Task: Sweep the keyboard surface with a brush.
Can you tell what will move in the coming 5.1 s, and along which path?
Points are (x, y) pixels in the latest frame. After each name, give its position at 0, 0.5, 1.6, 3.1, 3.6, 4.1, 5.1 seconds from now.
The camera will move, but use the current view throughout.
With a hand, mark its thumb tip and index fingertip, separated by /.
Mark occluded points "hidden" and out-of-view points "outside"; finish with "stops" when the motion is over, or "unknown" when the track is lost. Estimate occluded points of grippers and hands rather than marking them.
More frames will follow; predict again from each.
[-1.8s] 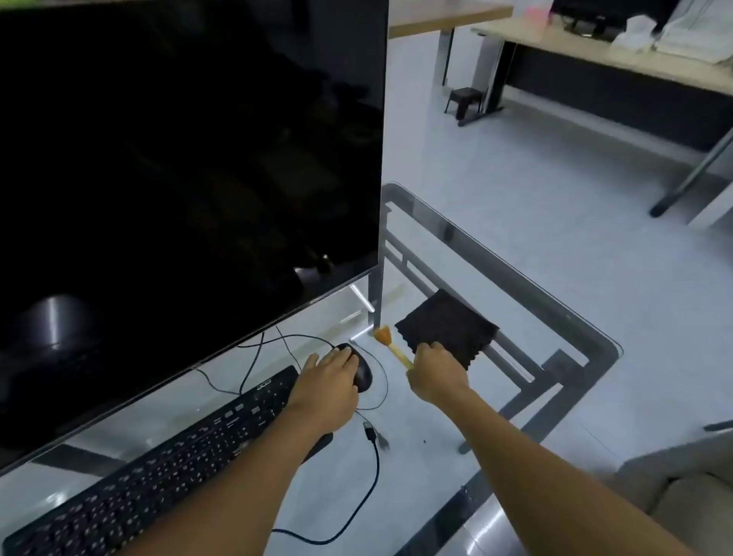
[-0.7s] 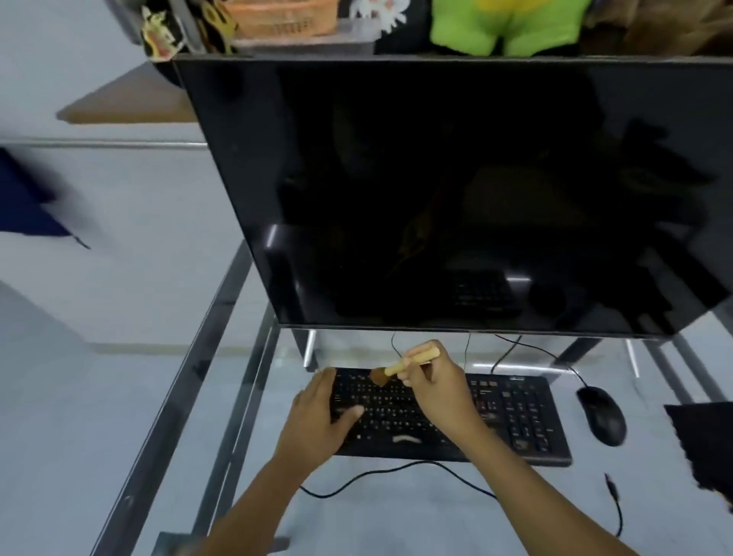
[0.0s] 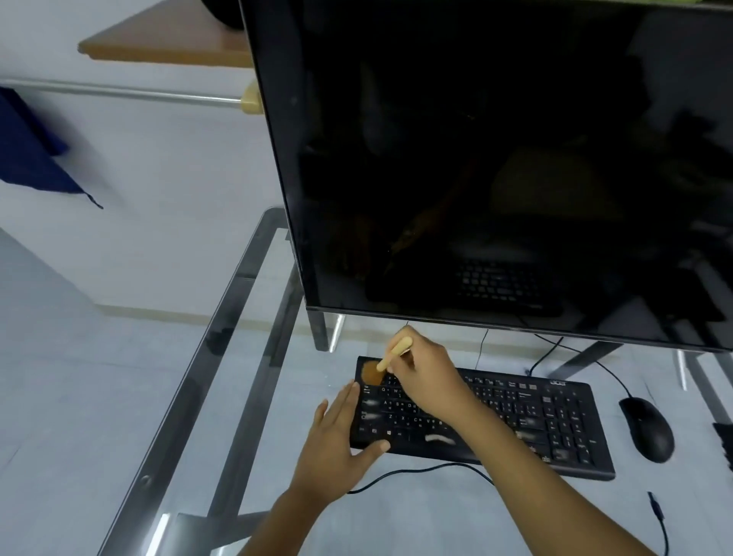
small brush with yellow handle and brown bristles: (386, 360) (382, 358) (402, 372) (437, 373) (440, 376) (451, 347) (477, 389)
left hand: (389, 437)/(358, 378) (388, 438)/(356, 380) (389, 441)/(357, 384) (418, 443)/(362, 371) (420, 447)/(369, 376) (417, 446)/(368, 377) (447, 459)/(421, 402)
right hand: (392, 354)/(390, 355) (389, 351)/(387, 354) (411, 360)/(407, 362) (437, 364)/(440, 368) (443, 365)/(445, 368) (446, 344)/(443, 348) (481, 365)/(486, 371)

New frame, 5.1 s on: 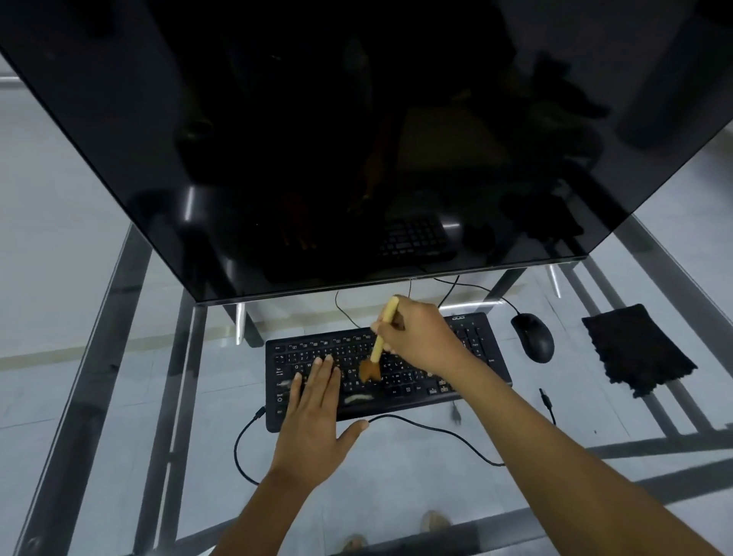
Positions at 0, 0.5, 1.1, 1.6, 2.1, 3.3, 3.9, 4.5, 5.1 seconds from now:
small brush with yellow handle and brown bristles: (379, 342) (389, 329) (391, 353) (421, 341) (442, 335) (487, 323) (503, 343) (526, 320) (477, 316)
left hand: (366, 415)/(336, 369) (370, 411)/(335, 360) (372, 408)/(335, 359) (378, 405)/(344, 360) (412, 397)/(380, 347) (444, 398)/(410, 344) (436, 376)/(412, 343) (437, 378)/(413, 343) (438, 390)/(407, 345)
right hand: (379, 319)/(385, 323) (396, 321)/(398, 317) (398, 343)/(397, 339) (423, 338)/(421, 335) (447, 327)/(445, 326) (496, 313)/(491, 312) (507, 323)/(507, 329) (525, 316)/(518, 321) (484, 302)/(486, 307)

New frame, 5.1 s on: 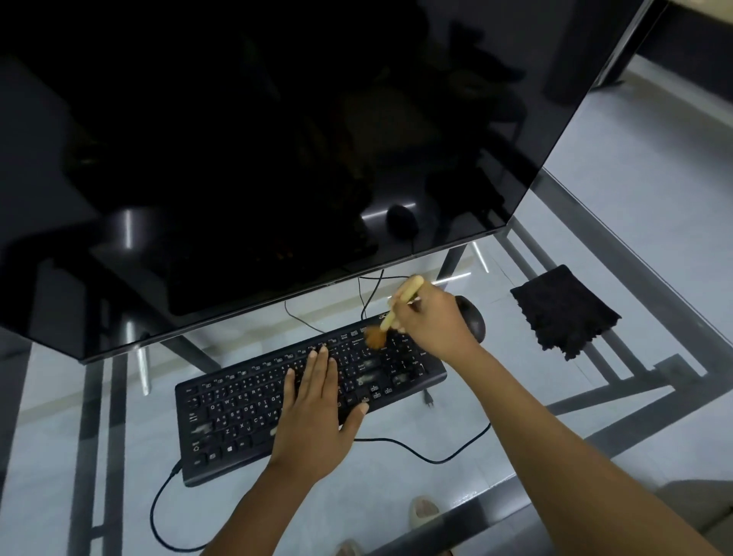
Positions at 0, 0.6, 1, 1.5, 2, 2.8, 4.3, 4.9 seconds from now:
small brush with yellow handle and brown bristles: (393, 314) (345, 326) (326, 361) (309, 335) (282, 339) (229, 354) (228, 346) (193, 410)
left hand: (364, 400)/(331, 357) (335, 421)/(297, 376) (325, 427)/(288, 386) (314, 427)/(284, 387) (291, 429)/(248, 377) (240, 452)/(170, 402) (226, 459)/(164, 417) (230, 456)/(171, 418)
right hand: (397, 299)/(400, 303) (343, 320)/(342, 325) (327, 346)/(324, 352) (309, 326)/(306, 333) (278, 334)/(278, 339) (226, 349)/(228, 349) (225, 345)/(226, 349) (184, 400)/(191, 403)

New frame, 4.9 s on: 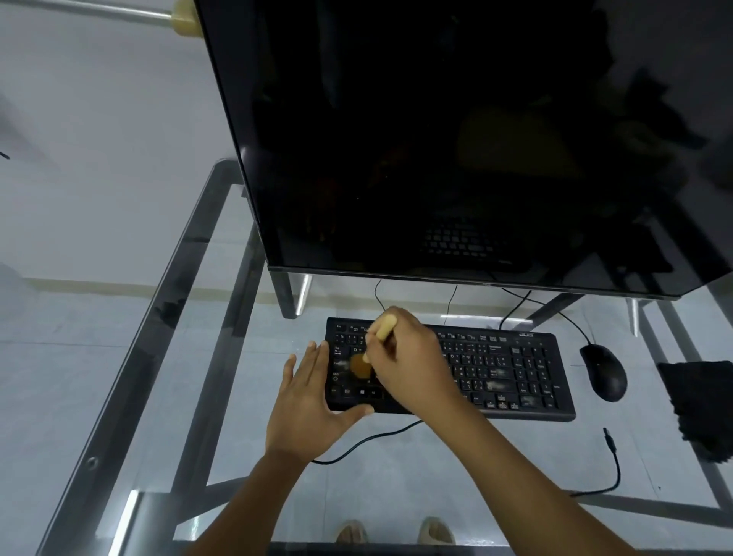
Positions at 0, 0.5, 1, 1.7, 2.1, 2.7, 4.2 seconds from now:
small brush with yellow handle and brown bristles: (373, 346) (421, 331) (435, 320) (455, 347) (488, 327) (480, 380) (574, 339)
left hand: (372, 399)/(325, 343) (375, 406)/(327, 343) (406, 395)/(361, 330) (429, 407)/(394, 346) (431, 408)/(394, 347) (449, 411)/(417, 342) (519, 406)/(484, 335)
right hand: (369, 334)/(374, 340) (419, 324)/(418, 328) (437, 315)/(432, 317) (464, 333)/(459, 337) (490, 325)/(484, 324) (484, 365)/(482, 367) (589, 328)/(583, 330)

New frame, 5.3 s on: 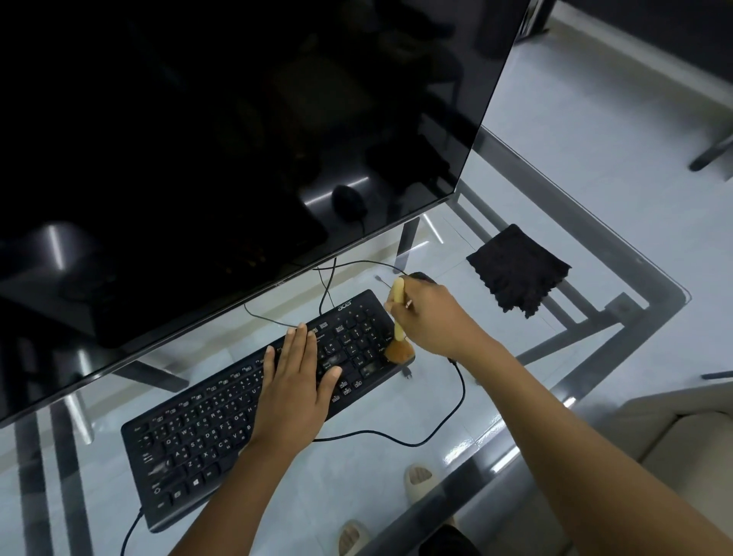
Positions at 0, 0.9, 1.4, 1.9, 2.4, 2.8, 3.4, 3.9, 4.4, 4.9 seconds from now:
small brush with yellow handle and brown bristles: (399, 321) (336, 285) (290, 328) (289, 387) (253, 379) (225, 343) (157, 457) (172, 421) (123, 423) (111, 423)
left hand: (335, 365)/(310, 329) (301, 399)/(271, 361) (292, 435)/(252, 392) (281, 440)/(246, 406) (249, 454)/(185, 420) (214, 487)/(134, 457) (205, 497)/(114, 471) (200, 500)/(98, 479) (199, 497)/(106, 478) (202, 498)/(109, 476)
right hand: (390, 296)/(399, 304) (332, 282)/(332, 287) (291, 313)/(291, 318) (278, 364)/(282, 370) (245, 365)/(254, 368) (221, 343)/(222, 347) (144, 435)/(152, 438) (154, 405)/(165, 409) (104, 408)/(116, 407) (106, 407)/(109, 409)

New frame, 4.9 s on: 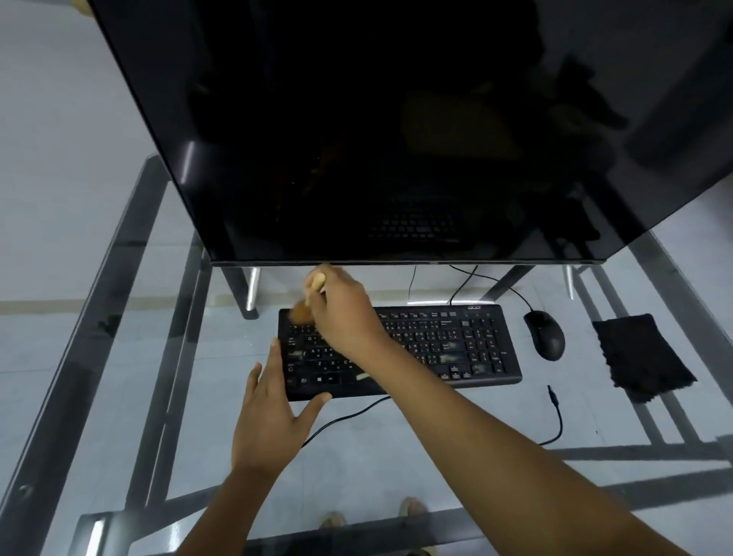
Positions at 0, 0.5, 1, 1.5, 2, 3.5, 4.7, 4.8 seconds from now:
small brush with yellow handle and brown bristles: (309, 298) (347, 320) (347, 313) (328, 346) (370, 289) (426, 343) (522, 295) (504, 319)
left hand: (329, 391)/(275, 338) (331, 392)/(277, 338) (330, 392)/(277, 338) (330, 391)/(276, 339) (347, 380)/(307, 330) (398, 387)/(358, 335) (452, 379)/(420, 321) (450, 380)/(419, 323)
right hand: (314, 284)/(311, 287) (352, 300)/(351, 304) (352, 296)/(351, 302) (331, 323)/(333, 330) (375, 284)/(370, 284) (428, 319)/(425, 325) (532, 287)/(524, 289) (518, 297)/(514, 303)

